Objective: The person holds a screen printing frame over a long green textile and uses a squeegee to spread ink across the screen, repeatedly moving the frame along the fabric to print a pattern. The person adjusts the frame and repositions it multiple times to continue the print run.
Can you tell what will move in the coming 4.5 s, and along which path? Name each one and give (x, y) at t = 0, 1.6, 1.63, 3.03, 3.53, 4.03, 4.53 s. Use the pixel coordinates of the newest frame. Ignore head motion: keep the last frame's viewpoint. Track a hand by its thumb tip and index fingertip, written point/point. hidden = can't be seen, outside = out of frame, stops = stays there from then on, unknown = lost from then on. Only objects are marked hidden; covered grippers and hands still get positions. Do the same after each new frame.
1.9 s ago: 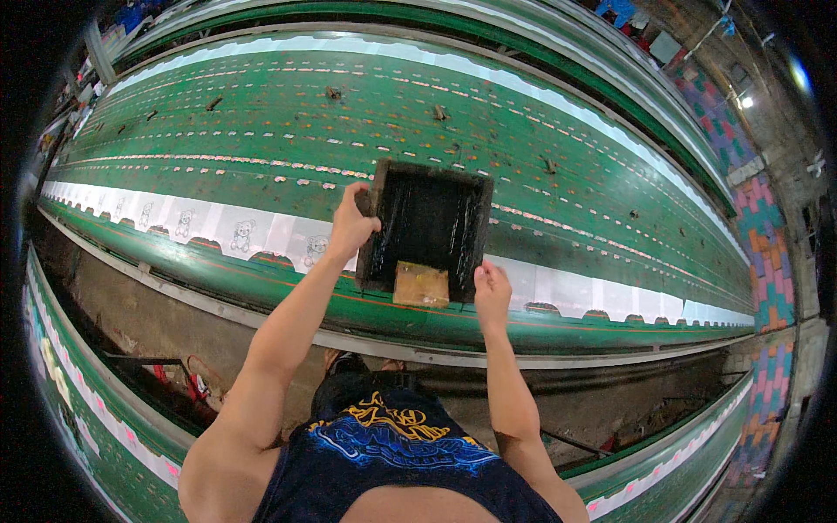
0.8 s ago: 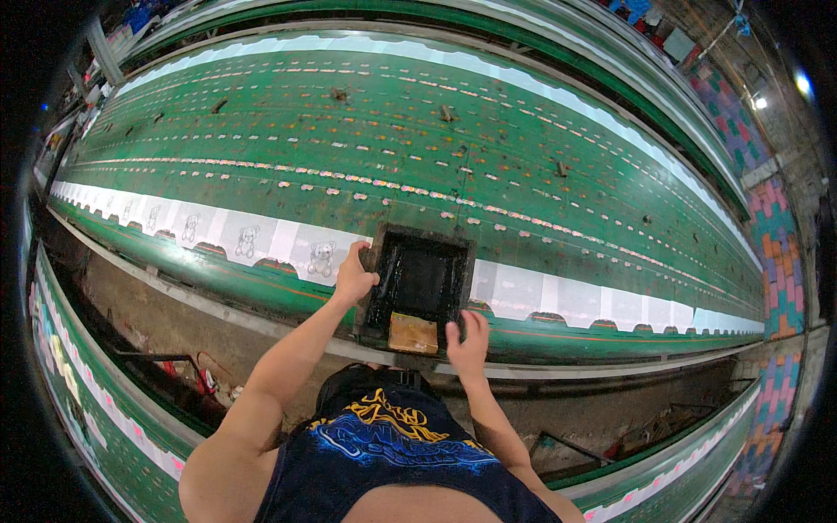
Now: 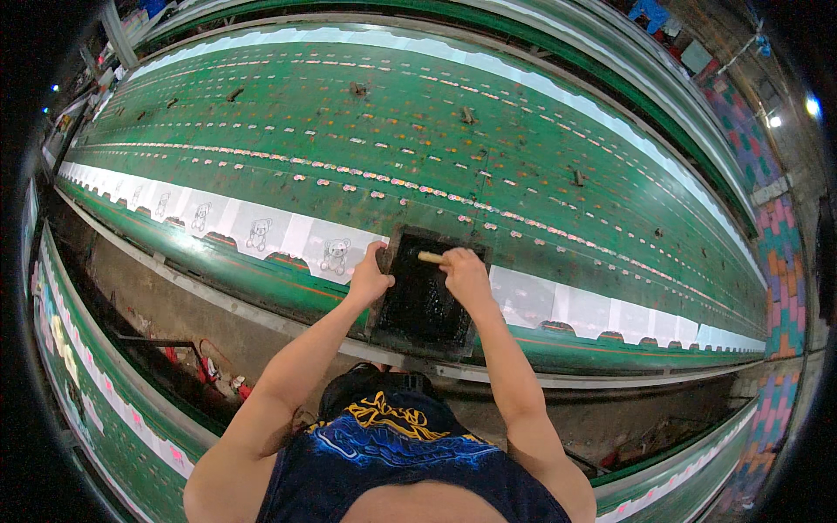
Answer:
wooden screen printing frame: (430, 293) (533, 282) (533, 287) (513, 311) stops
small wooden squeegee: (435, 259) (528, 331) (528, 336) (518, 354) (515, 335) (514, 328) (509, 351)
left hand: (388, 280)/(381, 246) (495, 273)/(487, 235) (496, 279)/(488, 241) (478, 302)/(470, 268) stops
right hand: (446, 269)/(445, 264) (568, 313)/(569, 309) (566, 318)/(567, 314) (539, 347)/(551, 332) (525, 341)/(525, 336) (524, 338)/(522, 327) (551, 332)/(552, 333)

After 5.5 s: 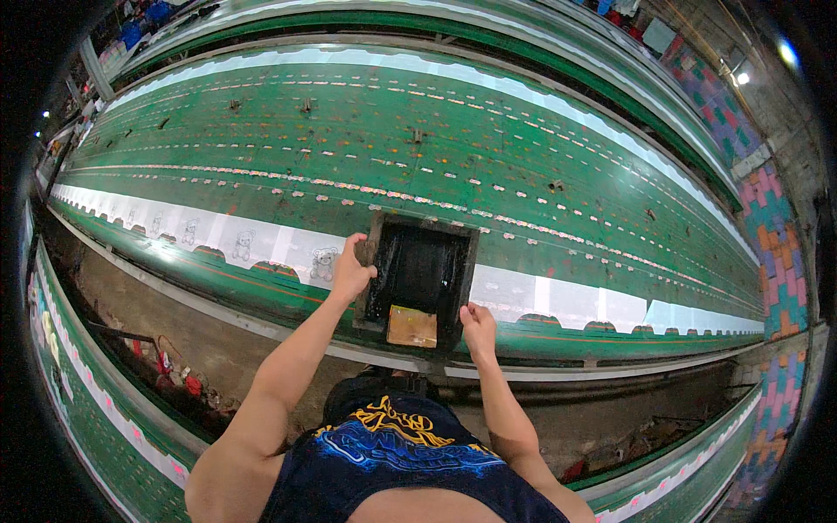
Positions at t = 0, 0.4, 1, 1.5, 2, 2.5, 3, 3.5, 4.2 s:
wooden screen printing frame: (417, 278) (413, 292) (413, 288) (413, 290) (413, 291) (411, 292) (469, 260) (501, 286) (491, 305)
small wooden squeegee: (412, 327) (407, 337) (406, 335) (407, 324) (411, 285) (409, 335) (465, 312) (500, 332) (489, 347)
left hand: (373, 272)/(362, 238) (370, 284)/(360, 251) (372, 283)/(362, 251) (373, 283)/(363, 252) (373, 284)/(364, 252) (373, 283)/(365, 250) (424, 251)/(412, 214) (460, 278)/(450, 244) (458, 299)/(448, 267)
right hand: (459, 307)/(465, 305) (453, 319)/(458, 319) (417, 352)/(413, 333) (420, 331)/(416, 323) (425, 293)/(421, 285) (438, 327)/(455, 315) (514, 296)/(514, 298) (537, 316)/(537, 313) (526, 334)/(528, 331)

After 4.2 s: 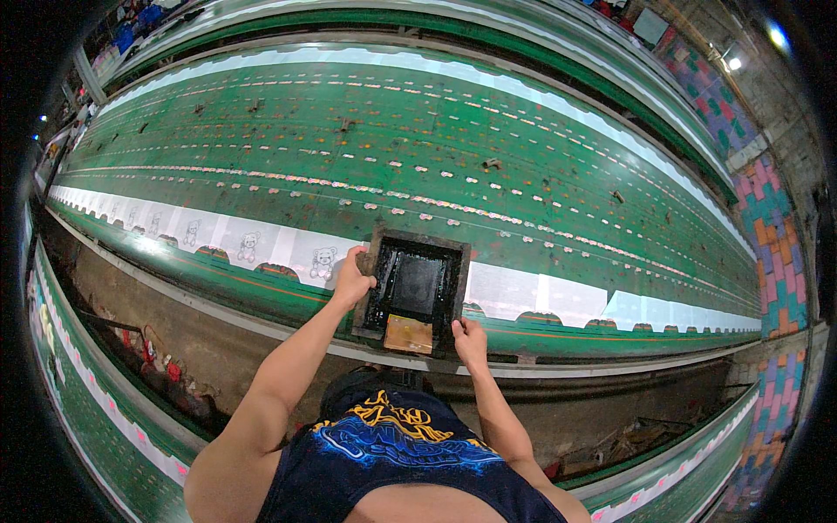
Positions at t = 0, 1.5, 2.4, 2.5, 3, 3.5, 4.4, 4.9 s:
wooden screen printing frame: (412, 290) (416, 291) (511, 255) (507, 272) (494, 304) stops
small wooden squeegee: (408, 335) (409, 335) (504, 304) (500, 319) (487, 347) (492, 345) (493, 310) (493, 346)
left hand: (374, 283)/(365, 251) (375, 284)/(367, 252) (468, 248)/(457, 211) (465, 267)/(455, 230) (456, 297)/(448, 266) stops
right hand: (452, 323)/(459, 321) (412, 352)/(413, 331) (555, 287)/(554, 280) (548, 301)/(547, 294) (529, 328)/(531, 323) (500, 363)/(500, 346) (509, 319)/(506, 311) (526, 334)/(536, 324)

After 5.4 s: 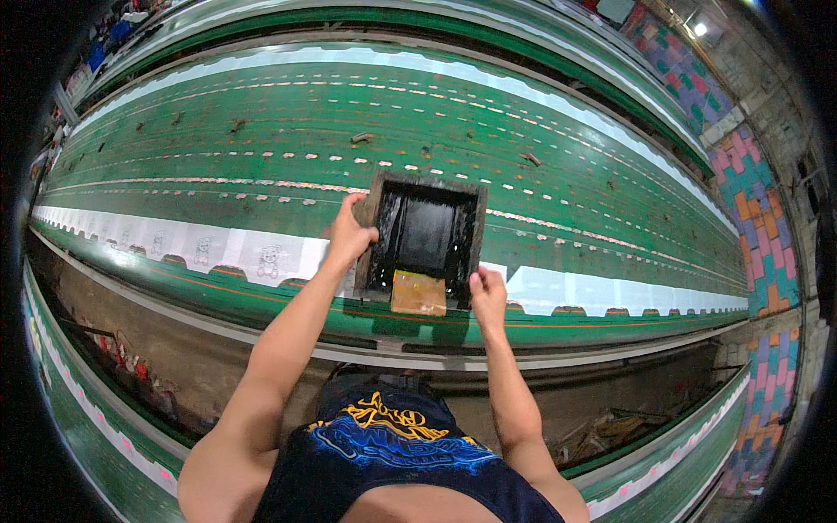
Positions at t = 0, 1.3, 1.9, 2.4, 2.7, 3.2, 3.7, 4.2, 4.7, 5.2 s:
wooden screen printing frame: (422, 242) (447, 294) (447, 293) (448, 295) (449, 295) (461, 287) (526, 237) (503, 233) (498, 229) (538, 250)
small wooden squeegee: (418, 293) (450, 338) (450, 309) (450, 323) (451, 337) (461, 331) (528, 281) (516, 272) (505, 275) (538, 292)
left hand: (375, 236)/(362, 198) (407, 291)/(395, 261) (409, 291)/(396, 259) (408, 292)/(396, 260) (409, 290)/(397, 258) (420, 280)/(408, 247) (486, 234)/(469, 200) (465, 242)/(440, 213) (457, 230)/(437, 199) (501, 241)/(490, 206)
right hand: (472, 277)/(477, 269) (480, 325)/(494, 311) (465, 313)/(465, 308) (467, 335)/(460, 320) (462, 349)/(471, 327) (499, 320)/(502, 313) (578, 280)/(564, 276) (510, 314)/(503, 300) (474, 310)/(470, 291) (583, 274)/(575, 268)

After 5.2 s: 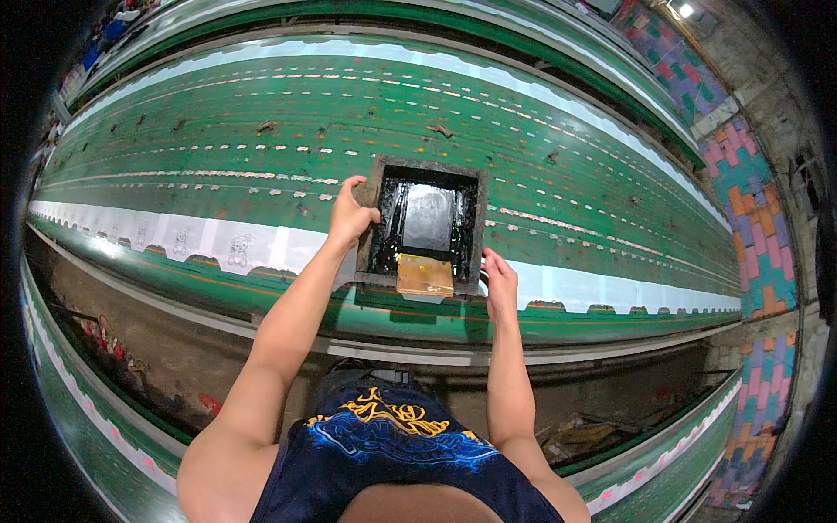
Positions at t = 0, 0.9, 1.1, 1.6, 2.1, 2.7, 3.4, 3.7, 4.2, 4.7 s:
wooden screen printing frame: (422, 228) (421, 283) (422, 284) (421, 283) (421, 285) (421, 288) (520, 251) (508, 287) (501, 293) (501, 293)
small wooden squeegee: (425, 276) (420, 329) (420, 330) (420, 324) (425, 254) (421, 332) (512, 297) (500, 330) (496, 337) (502, 329)
left hand: (375, 217)/(363, 179) (378, 279)/(367, 246) (380, 281)/(368, 249) (380, 280)/(368, 249) (382, 280)/(370, 249) (381, 281)/(368, 250) (478, 246)/(467, 212) (471, 285)/(461, 254) (465, 292)/(455, 262) (467, 291)/(457, 262)
right hand: (487, 258)/(481, 250) (469, 313)/(470, 303) (467, 315)/(468, 306) (431, 337)/(428, 320) (437, 263)/(436, 256) (433, 343)/(442, 318) (559, 285)/(559, 277) (541, 318)/(542, 309) (536, 324)/(538, 315) (516, 341)/(514, 325)

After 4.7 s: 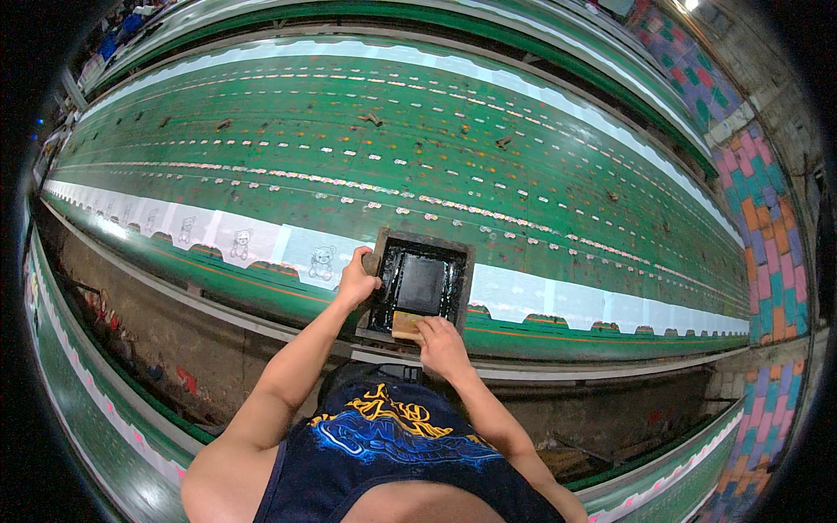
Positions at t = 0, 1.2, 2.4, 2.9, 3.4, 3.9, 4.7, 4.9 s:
wooden screen printing frame: (417, 288) (418, 290) (501, 303) stops
small wooden squeegee: (411, 327) (414, 335) (495, 347) (494, 346) (501, 340) (507, 299) (503, 347) (499, 348)
left hand: (377, 282)/(369, 250) (376, 281)/(367, 249) (464, 298)/(455, 268) stops
right hand: (422, 342)/(419, 324) (455, 324)/(467, 315) (530, 334)/(534, 328) (529, 335)/(534, 328) (507, 357)/(508, 337) (517, 308)/(517, 302) (525, 343)/(531, 330) (535, 328)/(537, 325)

